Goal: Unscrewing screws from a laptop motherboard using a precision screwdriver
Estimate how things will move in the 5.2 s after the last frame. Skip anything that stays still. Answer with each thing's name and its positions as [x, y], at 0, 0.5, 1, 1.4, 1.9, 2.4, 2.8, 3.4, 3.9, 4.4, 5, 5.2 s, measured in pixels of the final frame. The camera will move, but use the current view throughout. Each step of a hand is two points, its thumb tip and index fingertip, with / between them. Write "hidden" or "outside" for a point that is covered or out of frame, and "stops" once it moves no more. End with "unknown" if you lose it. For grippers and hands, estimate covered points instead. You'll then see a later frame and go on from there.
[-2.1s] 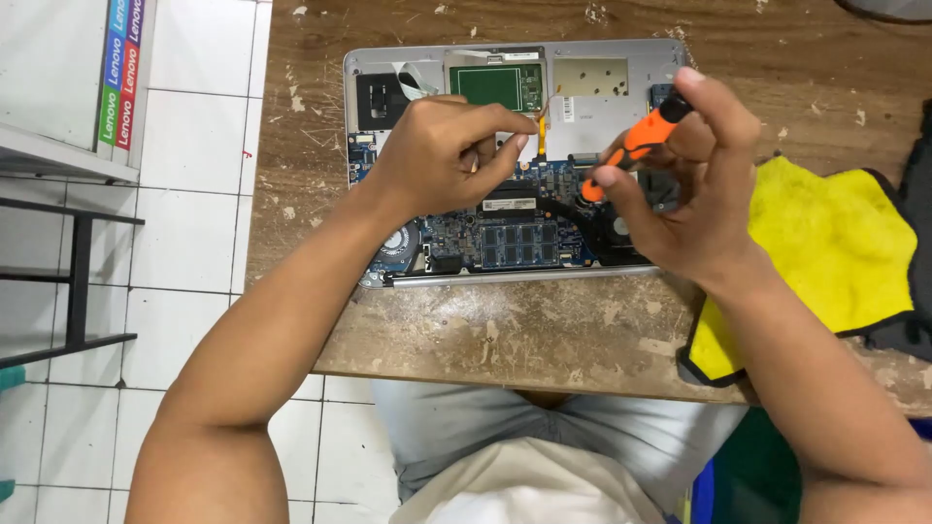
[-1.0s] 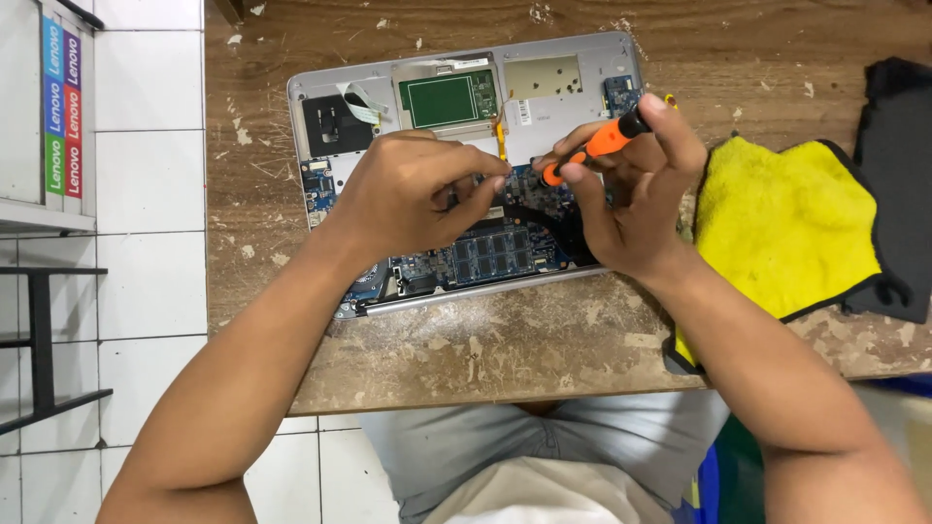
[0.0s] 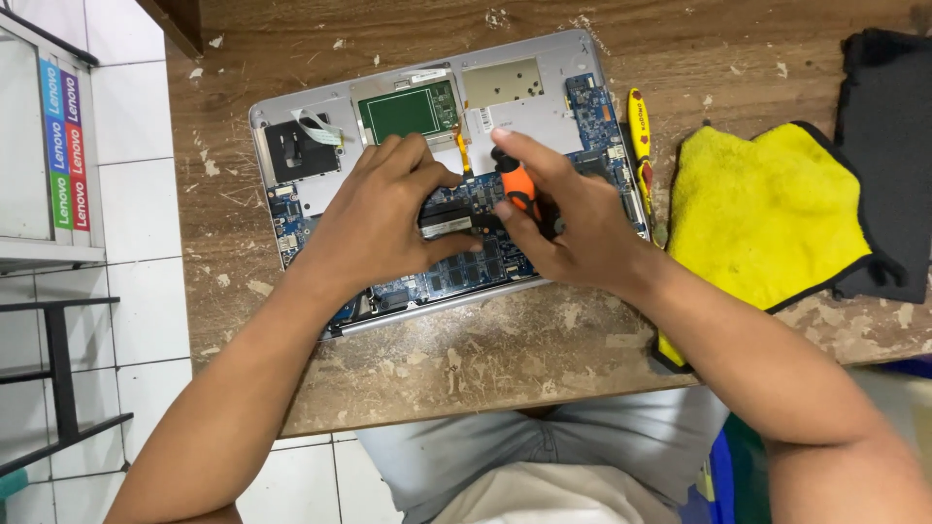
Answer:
orange and black precision screwdriver: [517, 185] [525, 181] [528, 180] [599, 127] [610, 125] [562, 205] [566, 209] [568, 192] [571, 193] [575, 200] stops
left hand: [477, 255]/[454, 182] [472, 246]/[458, 184] [459, 265]/[458, 214] [459, 260]/[460, 202] [434, 254]/[437, 191] [486, 232]/[462, 212] [494, 235]/[470, 223] [502, 259]/[543, 232] [505, 269]/[543, 233] [512, 259]/[546, 238] stops
right hand: [502, 206]/[505, 141] [503, 211]/[524, 146] [503, 204]/[548, 135] [570, 148]/[641, 78] [592, 151]/[591, 112] [573, 215]/[555, 201] [580, 218]/[573, 205] [560, 217]/[556, 198] [577, 217]/[560, 200] [585, 215]/[571, 208] [585, 210]/[593, 211] [599, 220]/[608, 219]

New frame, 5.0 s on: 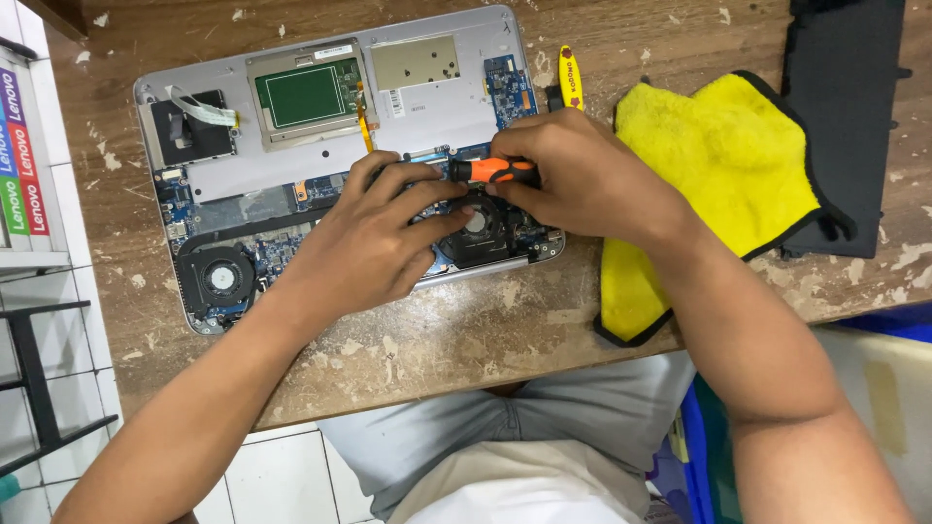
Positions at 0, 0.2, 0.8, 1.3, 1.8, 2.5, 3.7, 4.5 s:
orange and black precision screwdriver: [494, 170] [501, 171] [508, 179] [494, 156] [510, 161] [515, 176] [519, 195] [515, 202]
left hand: [438, 241]/[469, 217] [441, 243]/[470, 218] [482, 304]/[484, 220] [469, 267]/[475, 198] stops
right hand: [510, 184]/[517, 184] [526, 193]/[533, 191] [527, 198]/[540, 198] [495, 172]/[497, 169] [524, 178]/[533, 189] [530, 194]/[533, 188] [525, 211]/[535, 210] [516, 222]/[545, 213]

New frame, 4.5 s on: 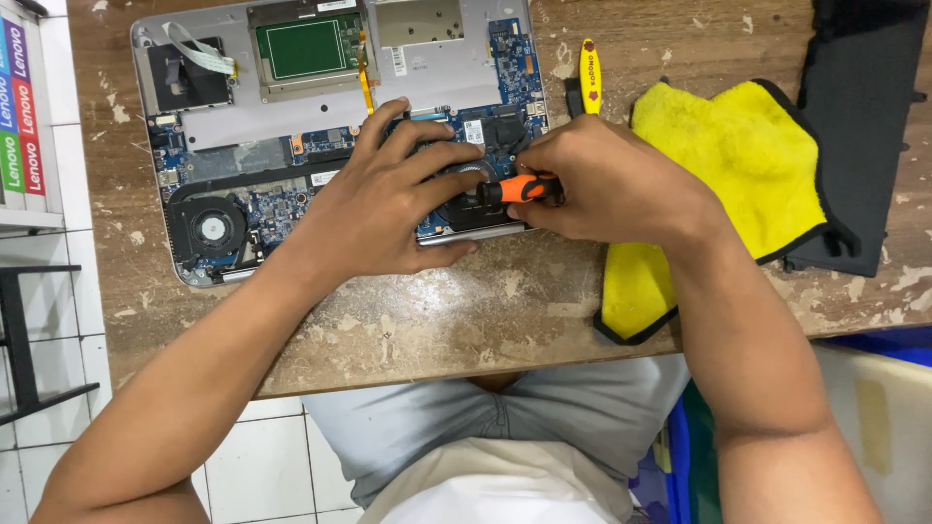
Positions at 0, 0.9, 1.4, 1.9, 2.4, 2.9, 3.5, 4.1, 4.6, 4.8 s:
orange and black precision screwdriver: [523, 189] [529, 195] [529, 190] [560, 215] [583, 173] [623, 65] [543, 77] [531, 106] [537, 128] [542, 127]
thin black antenna wires: hidden hidden hidden [549, 201] [567, 198] [606, 216] [606, 216] hidden hidden hidden
left hand: [473, 252]/[479, 179] [471, 252]/[483, 177] [473, 249]/[481, 177] [474, 250]/[482, 175] [475, 249]/[484, 175] [477, 249]/[515, 200] [548, 226]/[532, 227] [490, 199]/[447, 191] [458, 192]/[484, 160] [454, 188]/[487, 149]
right hand: [522, 210]/[552, 203] [544, 206]/[555, 202] [541, 205]/[559, 199] [565, 245]/[573, 223] [576, 219]/[599, 206] [559, 89]/[580, 62] [529, 127]/[528, 87] [506, 153]/[525, 110] [495, 162]/[523, 130] [497, 160]/[525, 129]

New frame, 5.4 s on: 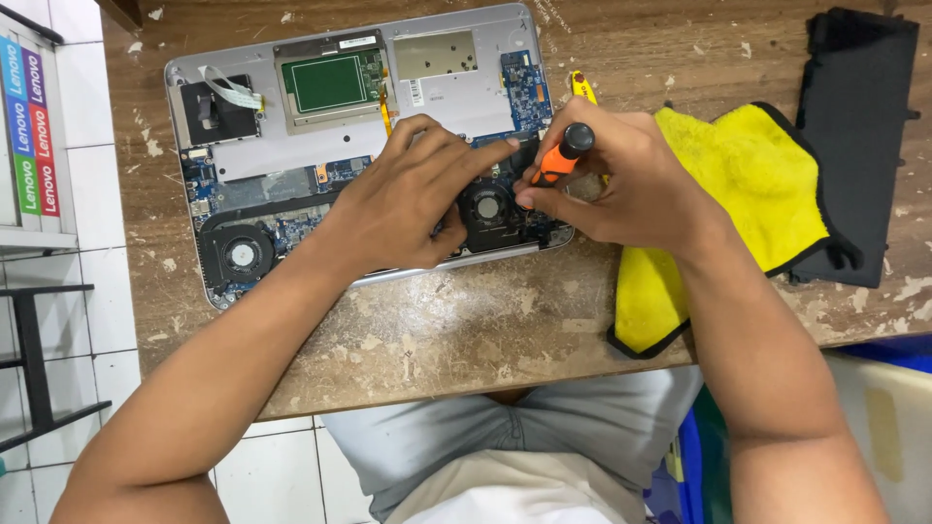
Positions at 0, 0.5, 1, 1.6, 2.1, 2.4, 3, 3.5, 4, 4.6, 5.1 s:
orange and black precision screwdriver: [555, 164] [553, 176] [548, 168] [542, 122] [537, 122] [536, 123] [549, 113] [526, 223] [314, 167] [306, 158] [304, 159]
left hand: [458, 215]/[508, 147] [453, 210]/[508, 147] [426, 176]/[499, 133] [446, 207]/[445, 196] [455, 204]/[452, 199] [455, 205]/[449, 202] [436, 182]/[427, 188] [280, 239]/[256, 204] [281, 245]/[240, 185] [282, 244]/[260, 191] [276, 243]/[266, 200]
right hand: [516, 196]/[545, 172] [515, 210]/[540, 187] [512, 205]/[543, 164] [512, 144]/[535, 118] [507, 141]/[527, 115] [509, 139]/[531, 113] [524, 126]/[550, 98] [484, 221]/[533, 202] [296, 181]/[309, 149] [290, 181]/[302, 147] [278, 181]/[295, 159]

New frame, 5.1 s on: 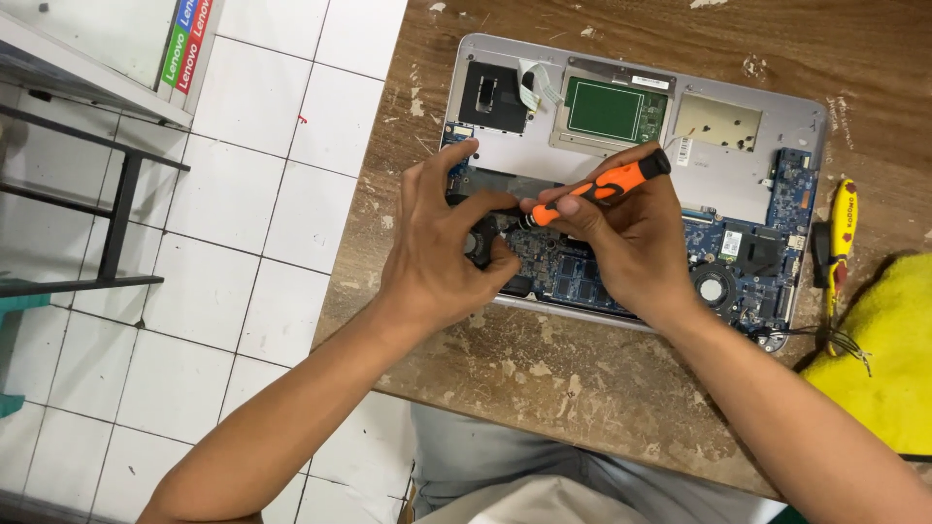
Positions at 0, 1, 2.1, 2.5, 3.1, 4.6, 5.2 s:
orange and black precision screwdriver: [597, 189] [657, 216] [730, 241] [717, 238] [721, 247] [689, 236] [698, 225]
opened silver laptop with exposed motherboard: [631, 189] [666, 219] [758, 235] stops
left hand: [498, 244]/[512, 202] [519, 303]/[527, 222] [724, 166]/[792, 156] [719, 262]/[783, 222] [736, 272]/[782, 239] [725, 276]/[722, 225] [714, 255]/[736, 220]
right hand: [564, 200]/[581, 183] [626, 226]/[658, 206] [693, 248]/[721, 218] [682, 248]/[706, 229] [666, 239]/[685, 249] [646, 263]/[654, 246] [670, 255]/[647, 245]

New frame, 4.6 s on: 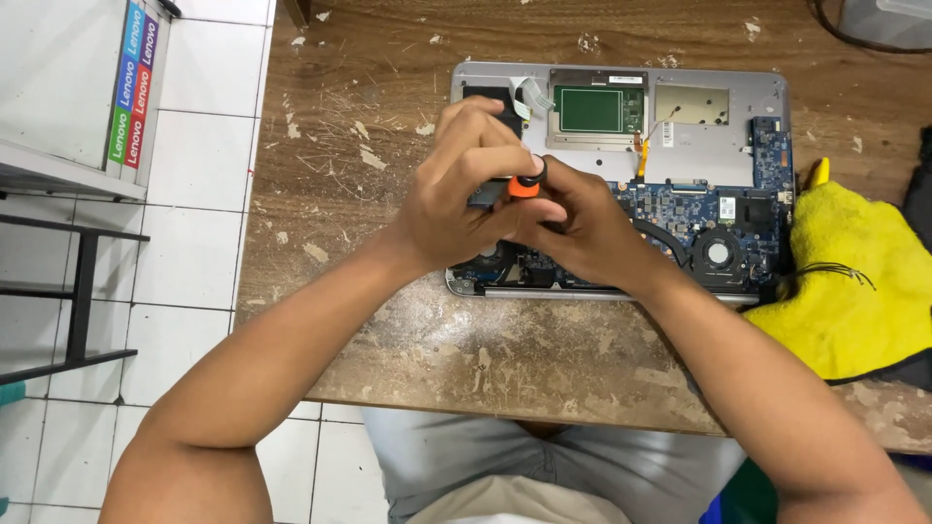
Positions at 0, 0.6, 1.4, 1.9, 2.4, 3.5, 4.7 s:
orange and black precision screwdriver: [524, 185] [520, 171] [526, 181] [522, 177] [523, 174] [539, 173] [532, 178]
left hand: [557, 212]/[530, 165] [512, 187]/[530, 156] [549, 225]/[535, 160] [510, 197]/[542, 161] [519, 179]/[539, 158] [530, 188]/[561, 151] [585, 203]/[545, 160]
right hand: [506, 220]/[509, 203] [520, 207]/[503, 203] [519, 215]/[502, 178] [517, 213]/[500, 209] [520, 215]/[483, 185] [514, 215]/[515, 161] [519, 216]/[508, 201]

